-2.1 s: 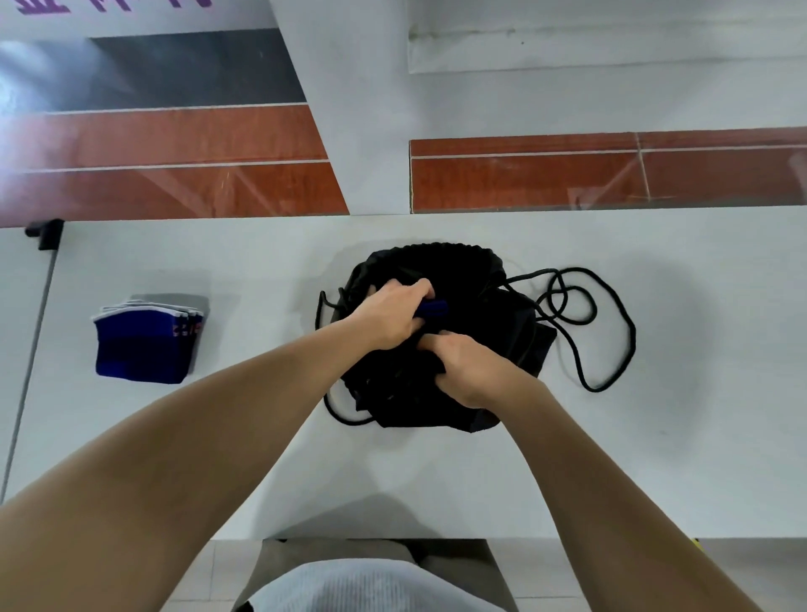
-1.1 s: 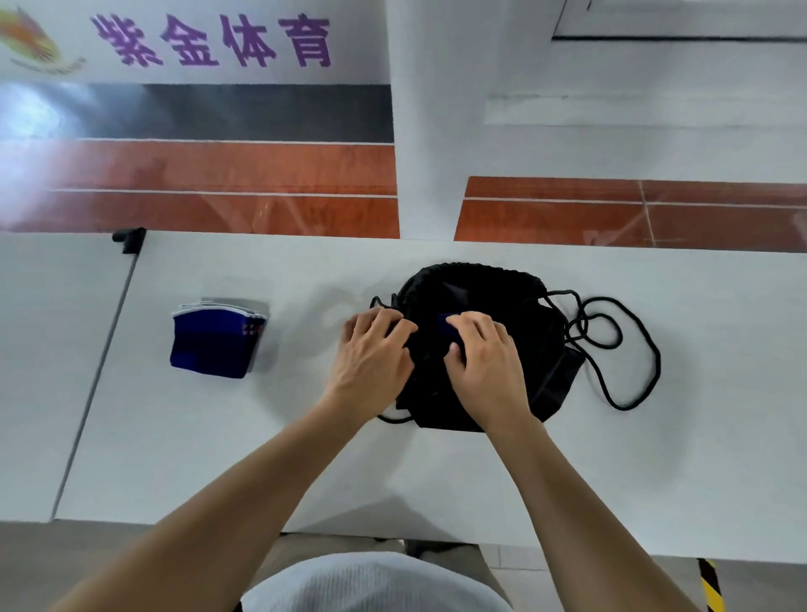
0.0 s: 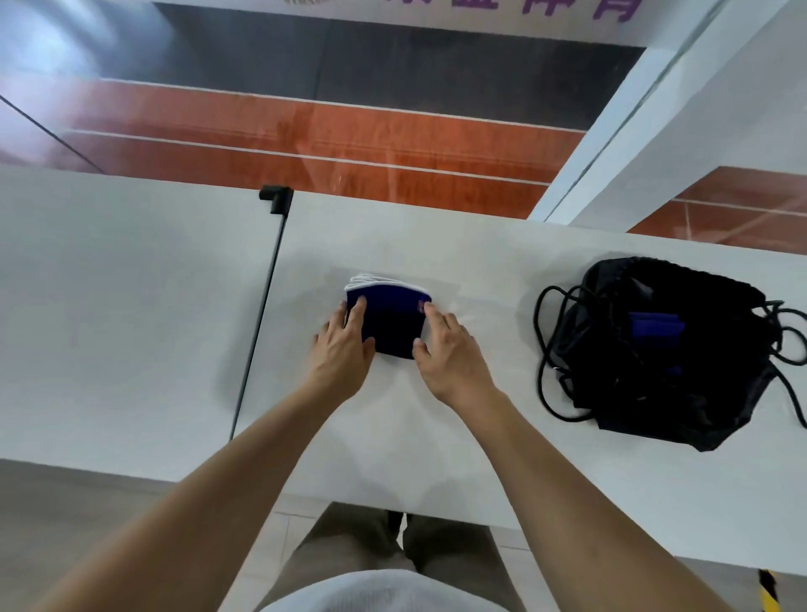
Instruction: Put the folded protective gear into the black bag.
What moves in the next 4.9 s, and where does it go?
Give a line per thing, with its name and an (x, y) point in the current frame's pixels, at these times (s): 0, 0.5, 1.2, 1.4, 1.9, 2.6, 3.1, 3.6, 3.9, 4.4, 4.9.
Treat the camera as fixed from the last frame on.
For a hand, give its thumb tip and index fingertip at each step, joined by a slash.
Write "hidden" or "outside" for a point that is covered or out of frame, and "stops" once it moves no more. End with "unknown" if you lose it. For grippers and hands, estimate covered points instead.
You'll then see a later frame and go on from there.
black drawstring bag: (666, 353) (666, 353) (666, 353) (666, 353) (685, 364) (682, 363) (682, 363) (695, 366) (655, 371) (756, 369) (742, 373)
folded blue protective sleeves with white trim: (387, 317) (402, 336) (569, 349) (639, 347) (721, 311) (704, 323) (706, 357) (732, 356) (719, 377) (705, 373) (714, 373)
folded dark blue protective gear: (656, 327) (656, 327) (656, 327) (648, 326) (631, 324) (610, 322) (635, 317) (637, 327) stops
left hand: (370, 338)/(357, 299) (381, 350)/(376, 319) (546, 367)/(562, 320) (624, 368)/(643, 320) (662, 335)/(681, 329) (652, 366)/(641, 357) (655, 366)/(639, 376) (729, 371)/(731, 326) (721, 382)/(719, 336) (696, 376)/(692, 337) (749, 408)/(759, 376)
right hand: (418, 338)/(429, 301) (426, 343)/(438, 315) (610, 343)/(597, 344) (681, 347)/(665, 343) (762, 317)/(746, 311) (750, 322)/(735, 322) (744, 357)/(773, 345) (795, 337)/outside (749, 332)/(743, 336) outside outside

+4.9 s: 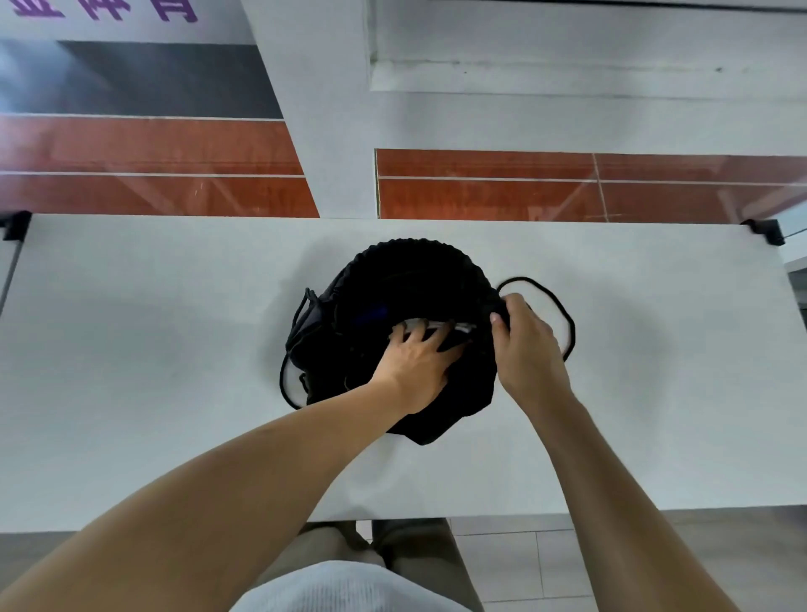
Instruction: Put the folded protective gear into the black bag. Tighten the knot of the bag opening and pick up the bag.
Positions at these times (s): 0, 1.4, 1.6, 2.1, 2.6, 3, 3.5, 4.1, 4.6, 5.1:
black drawstring bag: (401, 338) (364, 375) (320, 381) (337, 378) (328, 384) (332, 362) (334, 348) (296, 396) outside outside
left hand: (448, 369)/(464, 338) (189, 290)/(160, 334) (48, 256)/(50, 314) (220, 315)/(237, 295) (176, 265)/(143, 317) (162, 235)/(169, 268) (260, 314)/(251, 274) (188, 417)/(186, 426) outside unknown
right hand: (499, 315)/(503, 320) (546, 300)/(534, 288) (587, 306)/(581, 297) (481, 360)/(480, 356) (475, 331)/(477, 343) (518, 316)/(517, 333) (418, 336)/(431, 315) (343, 342)/(344, 340) outside outside

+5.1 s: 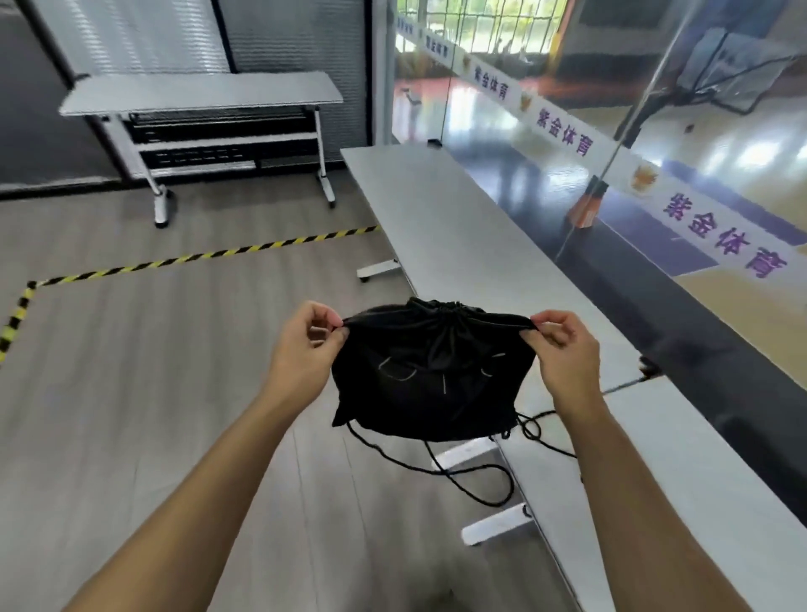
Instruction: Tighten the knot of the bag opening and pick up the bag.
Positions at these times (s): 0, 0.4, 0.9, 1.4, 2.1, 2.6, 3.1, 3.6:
black drawstring bag: (431, 371) (289, 280) (189, 172) (153, 110) (133, 50) (110, 16) outside outside
left hand: (332, 325)/(329, 324) (199, 256)/(198, 249) (117, 165)/(118, 159) (94, 92)/(94, 87) (84, 40)/(87, 34) outside outside outside
right hand: (512, 329)/(518, 318) (340, 230)/(343, 220) (236, 146)/(233, 137) (192, 87)/(189, 79) (162, 40)/(159, 31) outside outside outside

